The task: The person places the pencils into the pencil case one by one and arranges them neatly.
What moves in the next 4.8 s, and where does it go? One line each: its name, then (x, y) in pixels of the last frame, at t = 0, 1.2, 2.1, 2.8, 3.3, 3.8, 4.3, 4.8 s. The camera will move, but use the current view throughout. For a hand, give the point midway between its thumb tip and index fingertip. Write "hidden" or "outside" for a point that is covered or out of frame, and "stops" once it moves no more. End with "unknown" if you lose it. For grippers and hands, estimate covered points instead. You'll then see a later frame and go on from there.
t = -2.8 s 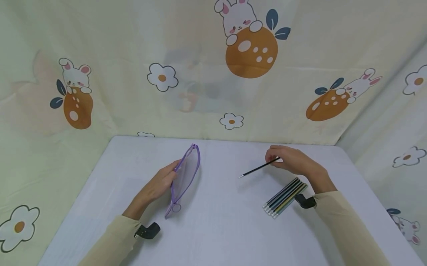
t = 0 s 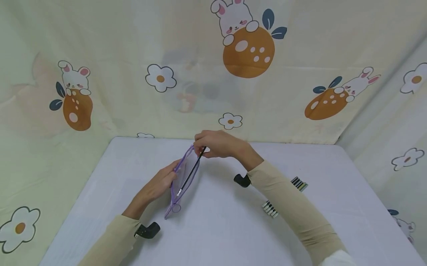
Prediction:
black pencil: (191, 171) (182, 181) stops
dark blue pencil: (280, 192) (280, 192) (280, 192) (280, 192) (280, 192) (275, 187) (274, 185) (270, 179)
right hand: (209, 156) (224, 165) (268, 173) (285, 177) (288, 178) (290, 179) (291, 179) (286, 173)

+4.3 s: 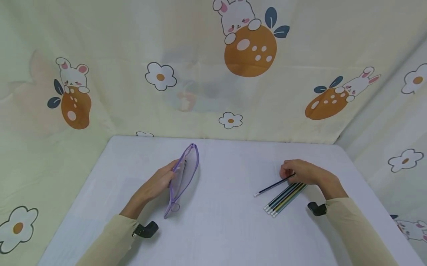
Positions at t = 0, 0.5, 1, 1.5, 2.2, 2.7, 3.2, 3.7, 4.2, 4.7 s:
dark blue pencil: (274, 185) (270, 178) (261, 173) (250, 169) (226, 163) (214, 163) (202, 165) (195, 169) (190, 171) (186, 178)
right hand: (291, 178) (286, 173) (277, 167) (266, 163) (245, 155) (232, 153) (220, 152) (211, 153) (206, 155) (202, 162)

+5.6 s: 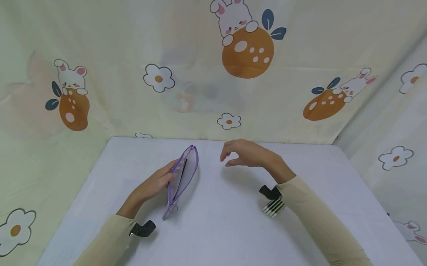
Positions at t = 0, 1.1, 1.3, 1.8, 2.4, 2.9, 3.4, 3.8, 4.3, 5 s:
black pencil: hidden (281, 195) (281, 195) (281, 195) (275, 190) (270, 183) (255, 170) (238, 165) (216, 160) (199, 161)
right hand: (231, 164) (279, 175) (284, 178) (290, 182) (290, 183) (286, 178) (269, 166) (255, 157) (234, 150) (216, 148)

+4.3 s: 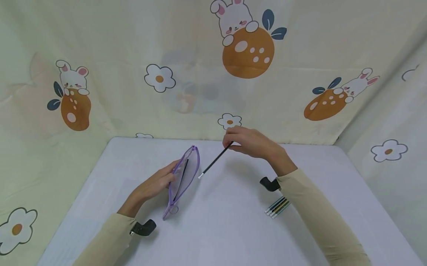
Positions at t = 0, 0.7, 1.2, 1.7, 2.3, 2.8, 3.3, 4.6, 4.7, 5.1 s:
black pencil: (216, 160) (199, 161) (192, 167) (184, 180) (182, 180) hidden hidden hidden hidden hidden
right hand: (235, 149) (217, 148) (208, 152) (199, 162) (198, 166) (215, 165) (242, 167) (287, 179) (288, 181) (291, 183)

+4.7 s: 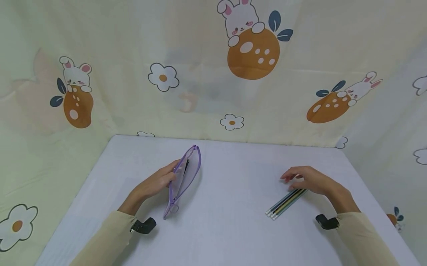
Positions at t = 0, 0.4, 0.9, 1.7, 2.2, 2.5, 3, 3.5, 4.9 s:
teal pencil: (284, 199) (284, 199) (284, 199) (281, 195) (283, 200) (283, 198) (281, 196) (279, 193) (246, 163)
right hand: (289, 182) (292, 185) (297, 187) (299, 188) (298, 190) (299, 190) (296, 189) (295, 185) (262, 159)

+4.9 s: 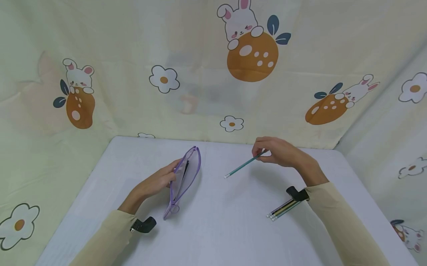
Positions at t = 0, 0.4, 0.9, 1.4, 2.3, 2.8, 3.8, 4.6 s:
teal pencil: (246, 164) (236, 161) (219, 162) (203, 167) (189, 178) (189, 178) (184, 177) (184, 177)
right hand: (261, 160) (252, 156) (238, 153) (224, 155) (207, 161) (210, 158) (240, 167) (280, 181)

